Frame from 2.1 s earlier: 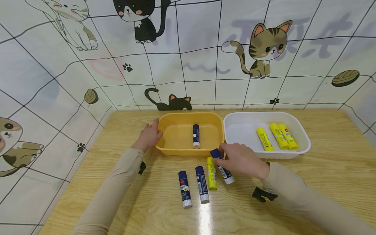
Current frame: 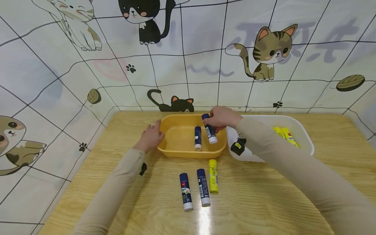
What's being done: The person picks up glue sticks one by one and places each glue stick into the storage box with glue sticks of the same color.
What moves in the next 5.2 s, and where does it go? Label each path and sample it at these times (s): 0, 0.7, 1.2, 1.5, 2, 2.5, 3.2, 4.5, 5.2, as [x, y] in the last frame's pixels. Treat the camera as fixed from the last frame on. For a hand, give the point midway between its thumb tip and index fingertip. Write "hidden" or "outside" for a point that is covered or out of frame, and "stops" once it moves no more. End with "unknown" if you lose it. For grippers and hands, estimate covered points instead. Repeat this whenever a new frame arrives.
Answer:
blue glue stick: [209, 129] [206, 129] [205, 136] stops
right hand: [210, 125] [207, 121] [206, 130] [206, 129] [205, 134] [205, 128] [200, 131] [194, 155] [214, 177]

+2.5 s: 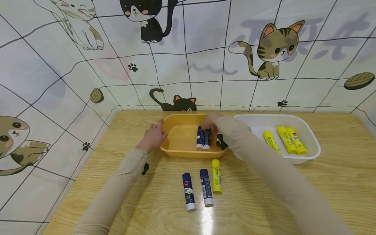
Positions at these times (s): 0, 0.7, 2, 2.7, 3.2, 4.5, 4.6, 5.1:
yellow glue stick: [217, 176] [217, 176] [217, 176] [217, 176] [219, 177] [231, 174] [234, 176] [251, 172]
right hand: [208, 128] [203, 131] [197, 156] [217, 178] [220, 178] [231, 176] [235, 177] [254, 174]

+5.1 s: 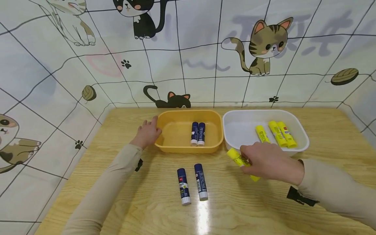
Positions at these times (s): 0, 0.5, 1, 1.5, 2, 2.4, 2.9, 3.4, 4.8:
yellow glue stick: [243, 164] [260, 153] [267, 140] [270, 134] [270, 133] [270, 130] [272, 133] [272, 134] [268, 135]
right hand: [247, 167] [263, 155] [271, 142] [272, 136] [272, 134] [273, 133] [272, 133] [270, 134] [273, 128]

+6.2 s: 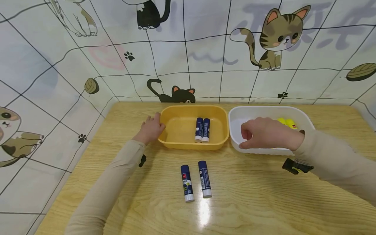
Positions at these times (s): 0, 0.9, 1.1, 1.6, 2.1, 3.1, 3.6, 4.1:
blue glue stick: [204, 179] [204, 179] [204, 179] [204, 179] [205, 180] [203, 160] [197, 144] [196, 128]
right hand: [245, 144] [220, 171] [214, 174] [206, 177] [206, 178] [203, 157] [199, 143] [198, 127]

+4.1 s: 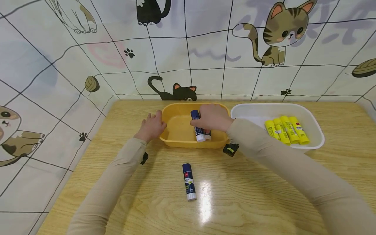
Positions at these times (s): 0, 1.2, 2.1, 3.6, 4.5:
right hand: [200, 126] [198, 120] [198, 120] [194, 173] [190, 178]

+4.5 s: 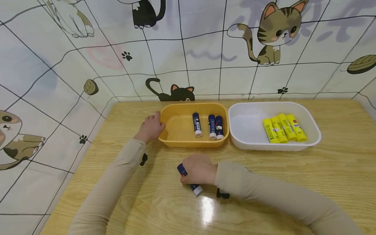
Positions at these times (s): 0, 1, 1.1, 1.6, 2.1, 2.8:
blue glue stick: [190, 180] [199, 146] [199, 142] [201, 125] [202, 121] [203, 126]
right hand: [189, 177] [198, 144] [199, 140] [202, 124] [202, 117] [204, 123]

